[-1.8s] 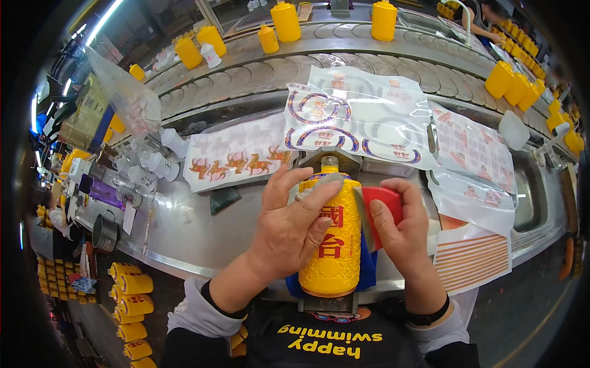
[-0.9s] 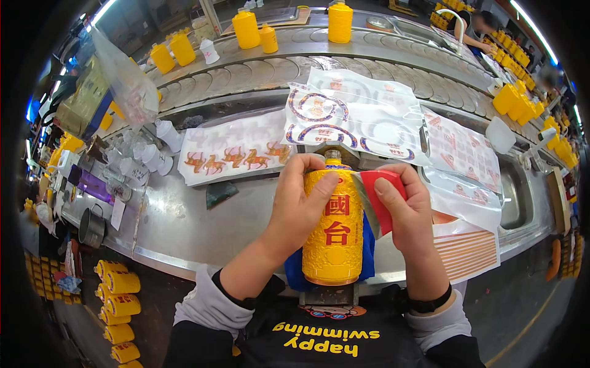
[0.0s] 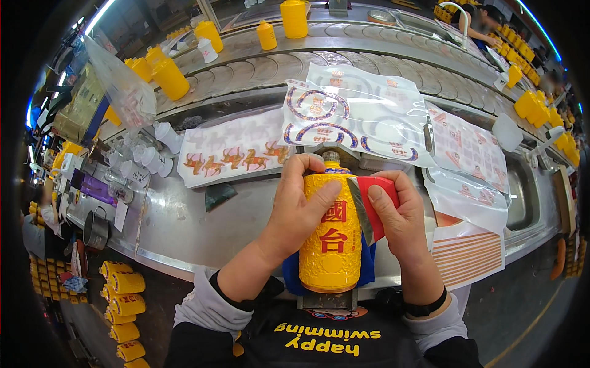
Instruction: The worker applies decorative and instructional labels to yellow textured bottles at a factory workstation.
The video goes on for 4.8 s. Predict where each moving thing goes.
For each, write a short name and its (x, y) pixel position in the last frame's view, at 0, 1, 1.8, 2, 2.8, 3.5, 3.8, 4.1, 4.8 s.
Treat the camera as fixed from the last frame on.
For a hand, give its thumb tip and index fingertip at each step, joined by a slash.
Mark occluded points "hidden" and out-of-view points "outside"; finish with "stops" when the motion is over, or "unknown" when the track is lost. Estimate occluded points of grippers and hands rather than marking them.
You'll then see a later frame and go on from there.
red scraper with grey edge: (377, 202) (387, 196) (371, 196) (372, 194) (345, 179) (363, 158) (383, 199) (374, 221) (371, 224)
left hand: (328, 183)/(319, 170) (314, 223)/(318, 198) (325, 189)/(314, 171) (323, 186)/(314, 172) (346, 260)/(345, 223) (300, 260)/(294, 233) (318, 274)/(305, 234) (328, 272)/(321, 219) (350, 291)/(358, 242)

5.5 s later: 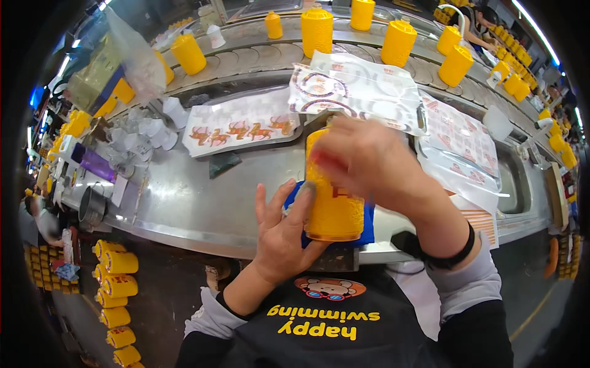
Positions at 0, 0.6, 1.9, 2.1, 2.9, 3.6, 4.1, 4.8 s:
yellow textured bottle with red characters: (334, 187) (324, 181) (321, 183) (333, 181) stops
red scraper with grey edge: (329, 162) hidden hidden (475, 158) (384, 166) (391, 179) (393, 181) hidden
small decal with round emblem: hidden hidden (483, 171) (451, 149) (346, 195) (357, 178) (358, 172) (443, 115)
left hand: (330, 236)/(307, 192) (315, 234)/(285, 194) (311, 241)/(277, 193) (317, 243)/(295, 192) (336, 209)/(339, 190) (337, 210)/(337, 195) (329, 198)/(329, 184) (320, 191)/(321, 170)
right hand: (321, 164)/(335, 155) (489, 182)/(479, 174) (489, 171)/(490, 170) (461, 157)/(464, 156) (355, 207)/(361, 195) (360, 192)/(366, 185) (360, 185)/(366, 178) (443, 119)/(449, 122)

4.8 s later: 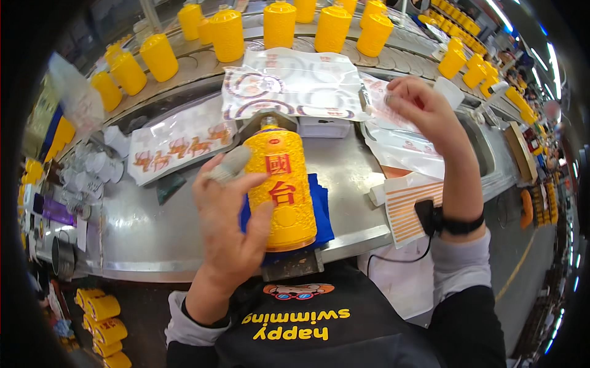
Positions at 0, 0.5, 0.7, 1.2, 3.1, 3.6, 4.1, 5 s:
red scraper with grey edge: hidden hidden hidden (316, 187) (329, 212) stops
small decal with round emblem: (390, 99) (324, 85) (330, 82) (296, 220) (290, 215) stops
left hand: (267, 204)/(264, 182) (242, 213)/(237, 196) (244, 212)/(238, 196) (262, 227)/(249, 192) unknown
right hand: (391, 103)/(398, 105) (319, 85)/(324, 82) (328, 82)/(334, 78) (304, 224)/(310, 213) (303, 223)/(315, 210) (305, 222)/(315, 208) (305, 224)/(312, 208) (303, 228)/(314, 210)

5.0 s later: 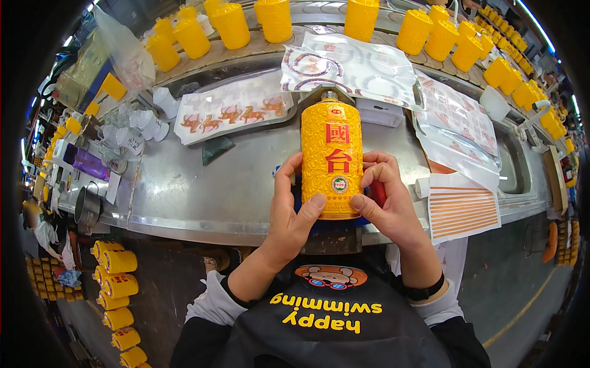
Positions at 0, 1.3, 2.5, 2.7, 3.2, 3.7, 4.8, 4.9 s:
red scraper with grey edge: (376, 191) (380, 191) (377, 203) (373, 201) (373, 201) (369, 204) (360, 201) (384, 168)
left hand: (321, 195)/(304, 157) (323, 192)/(302, 155) (321, 231)/(311, 197) (333, 232)/(339, 211) (323, 203)/(302, 167) (325, 193)/(305, 163) (328, 214)/(304, 173) (330, 214)/(305, 170)
right hand: (351, 200)/(363, 186) (358, 195)/(364, 183) (371, 195)/(373, 184) (370, 188)/(372, 180) (368, 191)/(370, 179) (365, 191)/(368, 181) (358, 195)/(360, 182) (367, 177)/(372, 163)

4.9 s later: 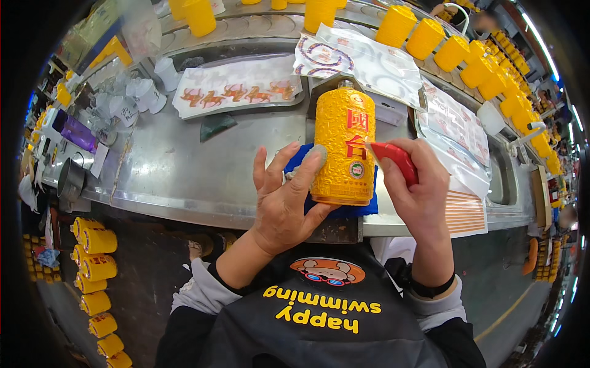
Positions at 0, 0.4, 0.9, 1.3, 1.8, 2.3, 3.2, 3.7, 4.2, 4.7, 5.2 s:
yellow textured bottle with red characters: (344, 145) (344, 142) (341, 145) (340, 143) (347, 145) (346, 146) (355, 162) (108, 298) (104, 294) stops
red scraper with grey edge: (395, 161) (378, 184) (395, 187) (390, 188) (391, 176) (390, 172) (416, 168) (382, 142) (293, 157) (288, 157) hidden
small decal with round emblem: (357, 171) (357, 171) (357, 171) (357, 171) (357, 171) (357, 171) (365, 196) (132, 279) hidden hidden hidden
left hand: (335, 201)/(317, 154) (333, 215)/(332, 181) (345, 218)/(365, 179) (343, 223)/(357, 200) (327, 213)/(332, 171) (336, 160)/(350, 126) (363, 96)/(363, 106) (84, 290)/(82, 281) (91, 291)/(92, 296) (88, 262)/(83, 259) (87, 267)/(80, 265)
right hand: (377, 168)/(382, 155) (375, 175)/(378, 166) (397, 175)/(395, 170) (392, 176)/(388, 169) (390, 163)/(386, 157) (391, 160)/(387, 155) (423, 155)/(416, 148) (394, 122)/(385, 102) (285, 144)/(289, 135) (283, 143)/(285, 133) (353, 9)/(341, 7)

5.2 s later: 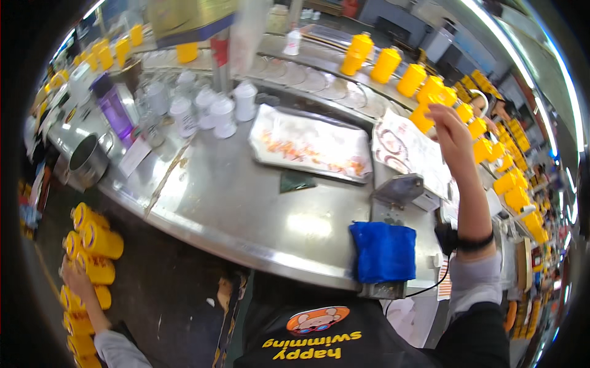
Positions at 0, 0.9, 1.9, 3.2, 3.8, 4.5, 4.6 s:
plain yellow textured bottle: (425, 115) (456, 118) (337, 219) (338, 212) (349, 215) (353, 213) (349, 216)
left hand: (73, 261)/(65, 255) (190, 224)/(180, 192) (350, 255)/(324, 194) (351, 246)/(314, 185) (369, 234)/(347, 181) (376, 229)/(351, 177) (369, 225)/(345, 180)
right hand: (439, 123)/(431, 118) (475, 103)/(478, 102) (413, 148)/(395, 142) (446, 177)/(440, 176) (444, 169)/(450, 177) (460, 153)/(458, 154) (457, 144)/(454, 145)

